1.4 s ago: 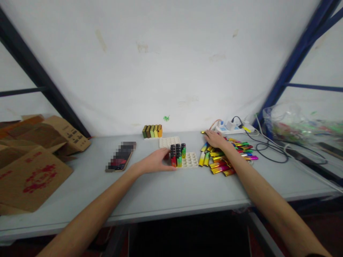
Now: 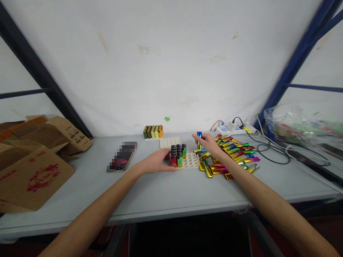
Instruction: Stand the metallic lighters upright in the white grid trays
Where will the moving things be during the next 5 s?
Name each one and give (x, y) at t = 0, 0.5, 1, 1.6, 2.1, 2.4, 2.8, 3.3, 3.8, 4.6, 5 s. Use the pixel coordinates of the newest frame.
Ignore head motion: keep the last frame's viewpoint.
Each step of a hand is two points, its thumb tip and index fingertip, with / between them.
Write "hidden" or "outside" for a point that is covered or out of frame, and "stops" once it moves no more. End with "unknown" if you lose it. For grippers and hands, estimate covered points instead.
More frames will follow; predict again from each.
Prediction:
blue-gold metallic lighter: (199, 140) (198, 139) (196, 141) (186, 152) stops
blue-gold metallic lighter: hidden hidden hidden hidden hidden (201, 152) (200, 151) (200, 137) (197, 141) (194, 146) (192, 143)
right hand: (193, 135)/(196, 143) (190, 136)/(196, 146) (188, 138)/(194, 146) (185, 146)/(193, 152) (182, 156)/(190, 158) (195, 140)/(196, 144) (199, 152)/(199, 150) (196, 136)/(195, 136) (193, 137)/(195, 145) (191, 140)/(195, 150) (190, 135)/(186, 142)

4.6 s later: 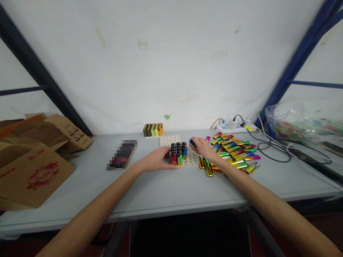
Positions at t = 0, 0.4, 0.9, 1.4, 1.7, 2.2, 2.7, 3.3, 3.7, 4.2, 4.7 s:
blue-gold metallic lighter: (193, 144) (192, 141) (188, 151) (187, 154) (185, 154) (185, 155) (185, 155) (185, 155) (185, 155) (185, 155) hidden
magenta-gold metallic lighter: (208, 140) (208, 140) (208, 140) (208, 140) (208, 140) (203, 140) (200, 140) (194, 139) (194, 142) (191, 147) (188, 157)
right hand: (190, 138)/(194, 148) (190, 133)/(186, 140) (185, 147)/(188, 149) (187, 152)/(191, 154) (185, 154)/(190, 156) (198, 135)/(200, 139) (198, 140)/(199, 136) (187, 137)/(193, 147) (188, 140)/(196, 148) (185, 142)/(188, 145) (186, 155)/(192, 153)

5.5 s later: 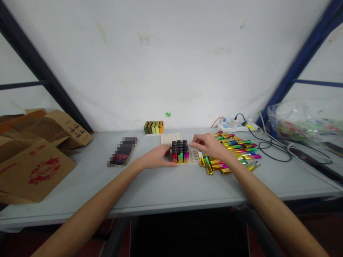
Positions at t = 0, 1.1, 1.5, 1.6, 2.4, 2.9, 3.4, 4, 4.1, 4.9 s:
silver-gold metallic lighter: (202, 159) (199, 157) (195, 139) (195, 137) (197, 137) (198, 136) (192, 145) (189, 147) stops
right hand: (188, 145)/(196, 148) (195, 156)/(200, 156) (192, 137)/(194, 138) (193, 136)/(193, 136) (192, 137)/(196, 142) (192, 134)/(196, 140) (188, 141)/(192, 146) (187, 144)/(191, 147) (186, 147)/(188, 148) (206, 165)/(213, 161)

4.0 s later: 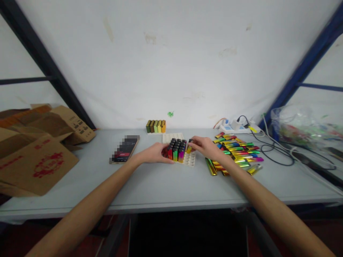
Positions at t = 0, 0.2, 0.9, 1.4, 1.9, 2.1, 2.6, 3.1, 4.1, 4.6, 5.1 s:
green-gold metallic lighter: (211, 166) (211, 166) (210, 165) (200, 143) (204, 134) (204, 137) (200, 134) (189, 149) stops
silver-gold metallic lighter: hidden hidden hidden hidden hidden hidden hidden hidden (205, 149) (204, 148) (202, 139)
right hand: (188, 144)/(192, 147) (187, 147)/(189, 148) (206, 165)/(213, 162) (195, 143)/(196, 144) (197, 131)/(200, 140) (196, 135)/(204, 142) (194, 134)/(196, 139) (189, 145)/(193, 147) (205, 138)/(207, 139) (204, 149)/(203, 148) (199, 135)/(202, 137)

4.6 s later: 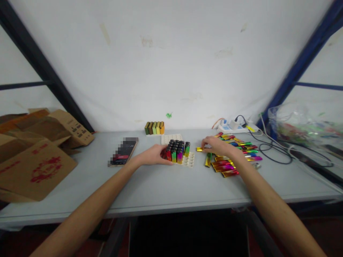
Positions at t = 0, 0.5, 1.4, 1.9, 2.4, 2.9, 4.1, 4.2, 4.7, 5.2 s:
silver-gold metallic lighter: (204, 148) (201, 140) (203, 134) (198, 135) (189, 152) stops
green-gold metallic lighter: (208, 160) (208, 160) (208, 160) (208, 160) (208, 160) (208, 160) (201, 141) (200, 136) (204, 136) (199, 135)
right hand: (203, 150)/(203, 148) (197, 136)/(201, 137) (196, 133)/(204, 141) (194, 134)/(196, 141) (188, 147)/(194, 151) (185, 153)/(192, 155) (194, 138)/(198, 139) (194, 136)/(197, 137) (196, 134)/(203, 143) (193, 135)/(195, 140)

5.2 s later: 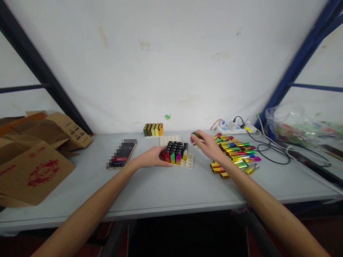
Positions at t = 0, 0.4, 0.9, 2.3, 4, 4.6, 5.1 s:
green-gold metallic lighter: (197, 136) (186, 155) (185, 155) (185, 156) (185, 155) (184, 155) hidden
gold metallic lighter: hidden hidden hidden (211, 141) (203, 137) (195, 138) (185, 157)
right hand: (191, 136)/(194, 141) (183, 153)/(191, 153) (182, 156)/(191, 157) (212, 142)/(210, 140) (195, 135)/(203, 143) (191, 136)/(193, 142) (185, 156)/(187, 152)

